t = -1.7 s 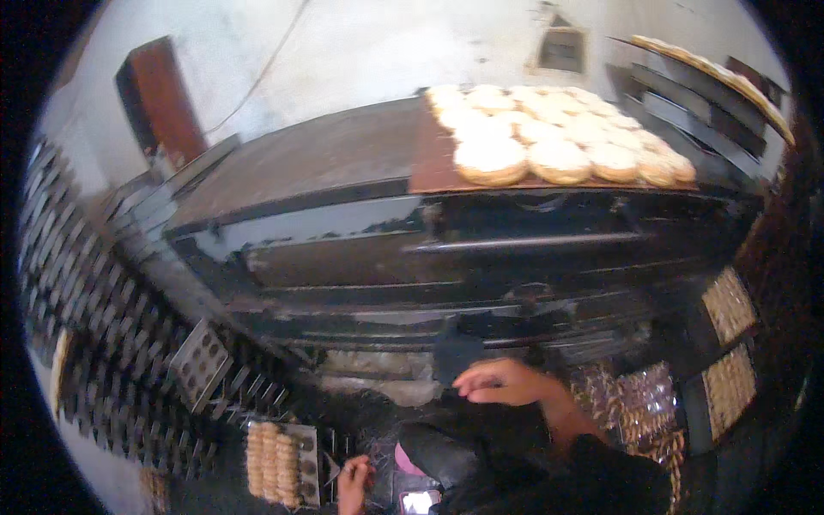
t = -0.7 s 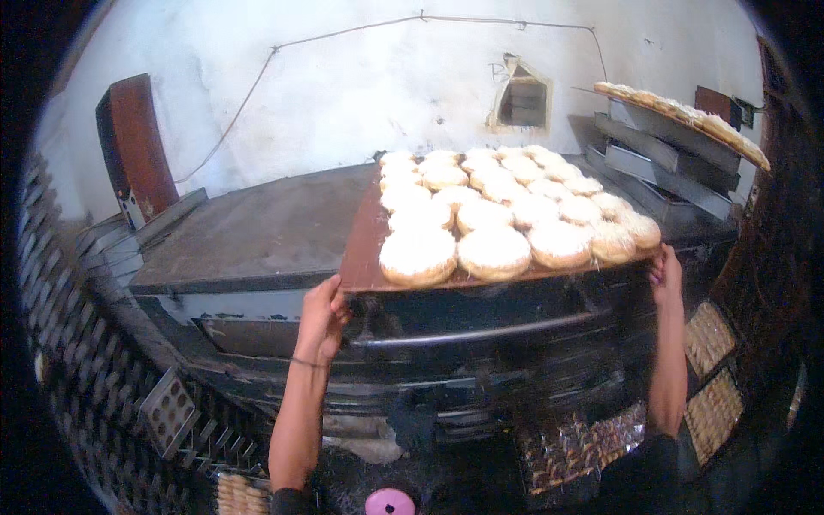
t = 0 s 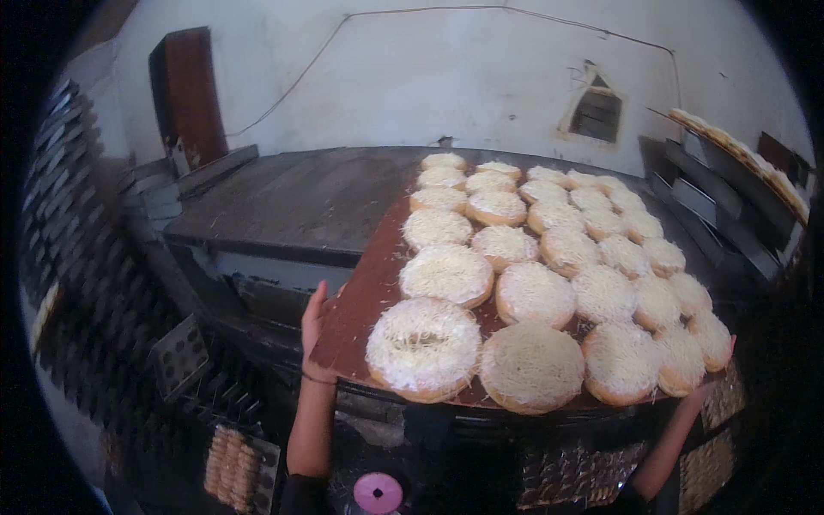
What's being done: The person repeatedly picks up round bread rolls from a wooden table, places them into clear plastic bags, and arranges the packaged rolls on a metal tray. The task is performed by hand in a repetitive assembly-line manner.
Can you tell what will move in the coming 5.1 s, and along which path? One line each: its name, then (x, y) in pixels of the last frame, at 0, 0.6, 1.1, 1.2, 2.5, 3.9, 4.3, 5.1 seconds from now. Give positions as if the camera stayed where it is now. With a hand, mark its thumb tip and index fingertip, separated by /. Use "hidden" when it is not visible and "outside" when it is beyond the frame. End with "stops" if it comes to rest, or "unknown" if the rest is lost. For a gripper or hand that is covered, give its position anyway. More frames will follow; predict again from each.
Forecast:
brown wooden board of rolls: (534, 264) (513, 284) (370, 359) (224, 418) outside outside stops
round cheese-topped roll: (709, 341) (707, 353) hidden hidden outside outside stops
round cheese-topped roll: (678, 360) (681, 361) hidden hidden outside outside stops
round cheese-topped roll: (621, 363) (640, 350) (633, 437) (616, 502) outside stops
left hand: (322, 284)/(364, 279) (338, 301)/(365, 262) (155, 459)/(147, 378) unknown
right hand: (720, 355)/(709, 337) (706, 307)/(686, 294) (595, 301)/(554, 297) (531, 326)/(480, 328) outside outside outside outside

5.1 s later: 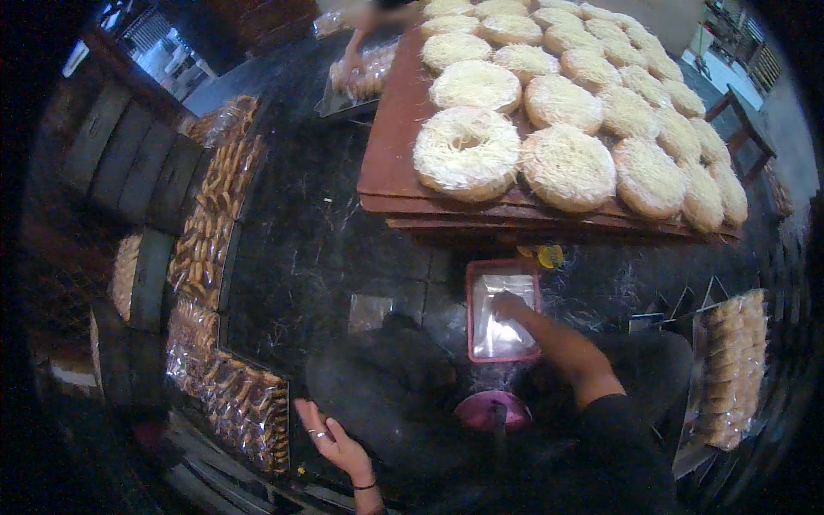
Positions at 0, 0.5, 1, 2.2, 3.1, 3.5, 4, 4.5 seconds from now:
round cheese-topped roll: (730, 196) (730, 196) (730, 196) (707, 180) (661, 358) (532, 327) (492, 337) (530, 325)
clear plastic bag: (502, 317) (525, 390) (531, 355) (507, 320) (515, 322) (500, 320) (508, 331) (514, 327)
left hand: (332, 434)/(300, 424) (465, 310)/(510, 298) (539, 383)/(541, 346) (459, 308)/(487, 292) (447, 299)/(492, 277) (424, 314)/(471, 281) (418, 322)/(473, 288) (460, 313)/(508, 282)
right hand: (476, 327)/(479, 316) (546, 421)/(523, 403) (542, 403)/(560, 357) (684, 205)/(723, 159) (625, 389)/(665, 282) (528, 366)/(598, 284) (543, 335)/(543, 308) (523, 406)/(522, 388)

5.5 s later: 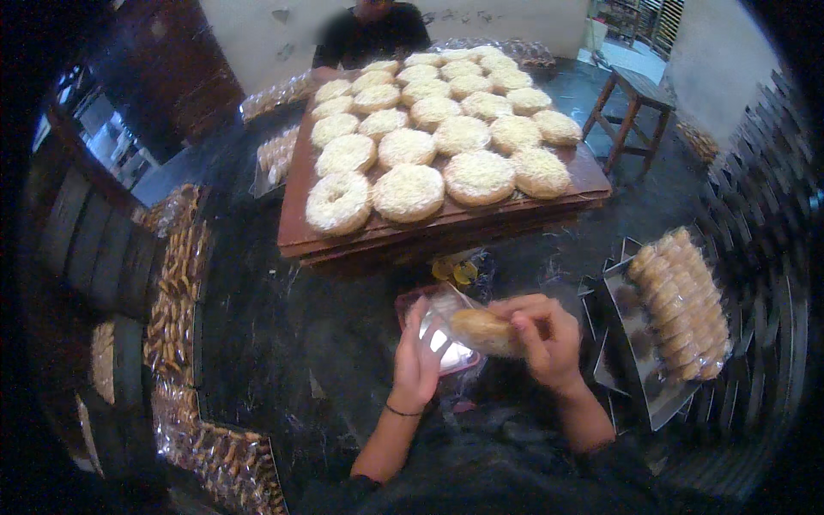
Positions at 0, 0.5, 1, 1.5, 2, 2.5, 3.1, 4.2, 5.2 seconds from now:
round cheese-topped roll: (487, 331) (512, 368) (519, 319) (502, 338) (587, 361) (683, 383) (689, 372) hidden hidden
clear plastic bag: (474, 327) (514, 354) (519, 319) (502, 339) (583, 356) (683, 383) (689, 372) hidden hidden
left hand: (413, 315)/(439, 308) (492, 332)/(488, 321) (504, 317)/(496, 301) (468, 333)/(468, 343) (535, 348)/(546, 345) (476, 322)/(485, 319) (356, 335)/(347, 317) (342, 409)/(297, 403) (417, 356)/(438, 289)
right hand: (511, 320)/(512, 316) (552, 326)/(553, 321) (559, 323)/(553, 321) (531, 349)/(528, 354) (611, 374)/(600, 352) (686, 376)/(693, 383) (691, 373)/(698, 387) (437, 337)/(438, 330) (447, 386)/(449, 334)

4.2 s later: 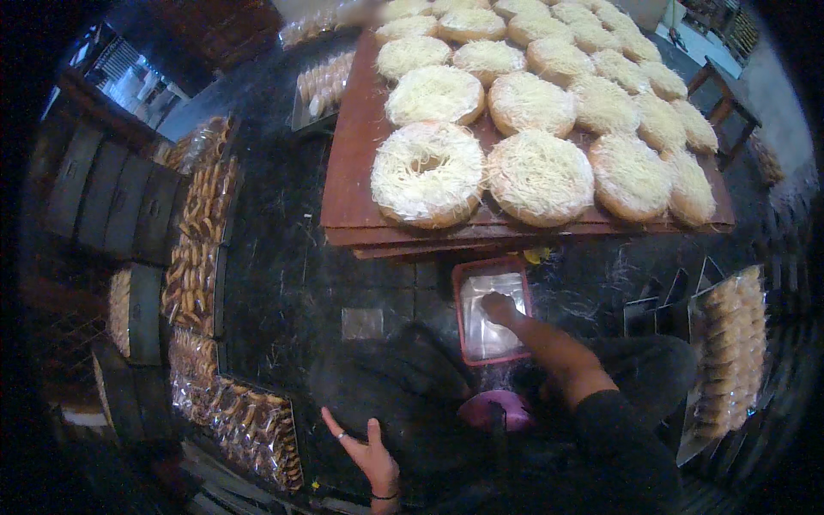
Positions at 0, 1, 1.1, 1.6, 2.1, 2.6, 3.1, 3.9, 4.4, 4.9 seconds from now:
round cheese-topped roll: (689, 189) (689, 189) (689, 189) (689, 189) (703, 203) (637, 382) (507, 318) (527, 323) (519, 334) (583, 369)
clear plastic bag: (493, 315) (505, 347) (512, 350) (452, 309) (492, 294) (496, 299) (495, 304) (503, 304) (506, 318) (525, 317)
left hand: (387, 419)/(332, 405) (511, 414)/(543, 315) (493, 430)/(520, 322) (420, 316)/(456, 295) (471, 314)/(512, 302) (465, 305)/(514, 287) (444, 318)/(482, 290) (464, 316)/(519, 281) (476, 309)/(532, 294) (512, 331)/(563, 324)
right hand: (486, 312)/(489, 305) (525, 428)/(545, 374) (522, 424)/(536, 363) (679, 244)/(733, 215) (691, 223)/(738, 195) (632, 407)/(682, 288) (573, 362)/(636, 298) (531, 413)/(531, 395) (602, 386)/(605, 374) (611, 392)/(620, 385)

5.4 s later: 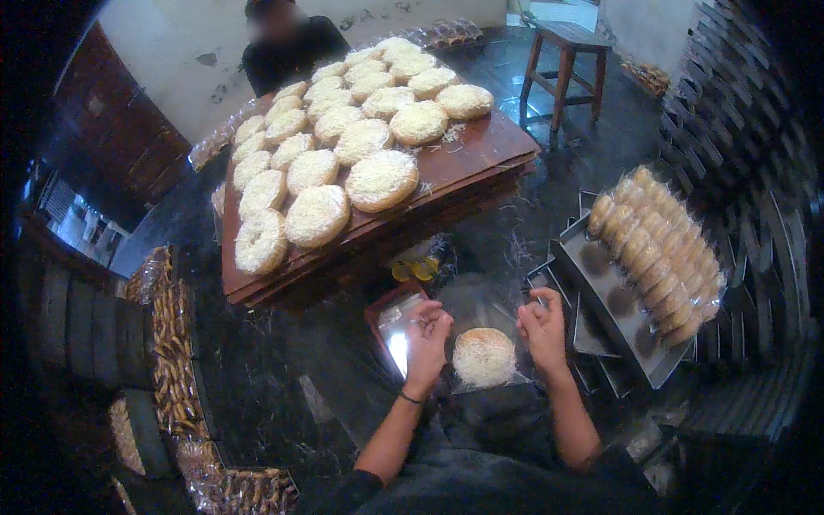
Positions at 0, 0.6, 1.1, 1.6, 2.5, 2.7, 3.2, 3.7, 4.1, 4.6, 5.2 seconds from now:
round cheese-topped roll: (484, 357) (476, 295) (476, 341) (570, 367) (694, 334) (693, 331) (681, 335) stops
clear plastic bag: (484, 345) (477, 296) (478, 342) (566, 363) (694, 334) (693, 331) (681, 335) (687, 336) stops
left hand: (448, 317)/(436, 303) (446, 322)/(431, 308) (442, 336)/(439, 348) (508, 359)/(526, 362) (686, 316)/(681, 300) (680, 313)/(677, 298) (680, 316)/(680, 303) (666, 271)/(665, 262) (635, 263)/(606, 262) (602, 207)/(575, 210) (585, 239)/(555, 229)
right hand: (525, 307)/(523, 310) (514, 322)/(512, 318) (509, 347)/(508, 347) (590, 380)/(581, 350) (684, 327)/(702, 334) (685, 323)/(702, 331) (675, 331)/(687, 341) (637, 352)/(637, 345) (625, 356)/(624, 348) (633, 337)/(635, 326) (637, 346)/(639, 335)

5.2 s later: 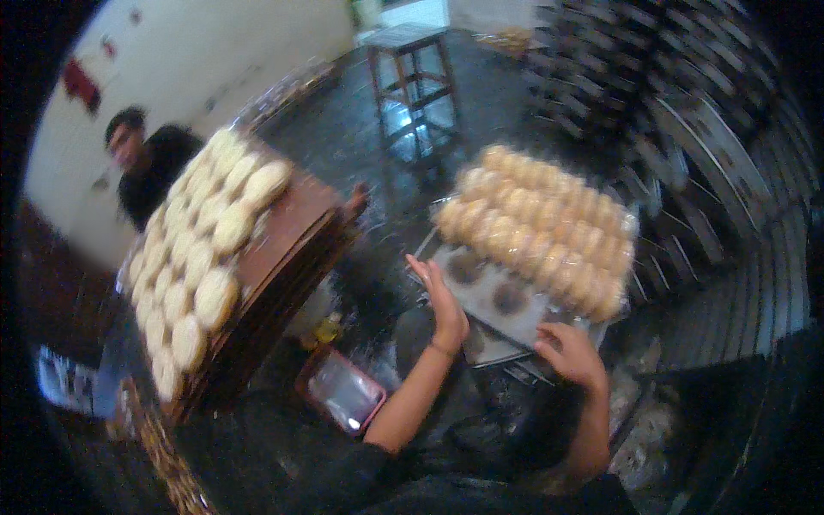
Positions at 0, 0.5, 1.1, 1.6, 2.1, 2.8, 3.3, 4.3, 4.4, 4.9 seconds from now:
round cheese-topped roll: (216, 297) (216, 297) (216, 297) (216, 297) (216, 297) (216, 297) (221, 389) (245, 413) (244, 407) (246, 404)
clear plastic bag: hidden (338, 391) (338, 391) (313, 436) (271, 445) (270, 414) (269, 401) (254, 412) (253, 412) (263, 412)
left hand: (431, 263)/(408, 258) (334, 454)/(324, 440) (349, 454)/(340, 440) (255, 416)/(272, 386) (290, 509)/(244, 434) (252, 428)/(259, 404) (255, 413)/(257, 399) (247, 437)/(263, 404) (248, 425)/(265, 394) (241, 412)/(255, 380)
right hand: (537, 345)/(540, 329) (327, 386)/(329, 373) (355, 390)/(350, 381) (356, 447)/(328, 438) (309, 475)/(275, 438) (241, 316)/(236, 239) (257, 414)/(248, 300) (237, 400)/(232, 395) (255, 424)/(244, 418) (305, 456)/(295, 446)

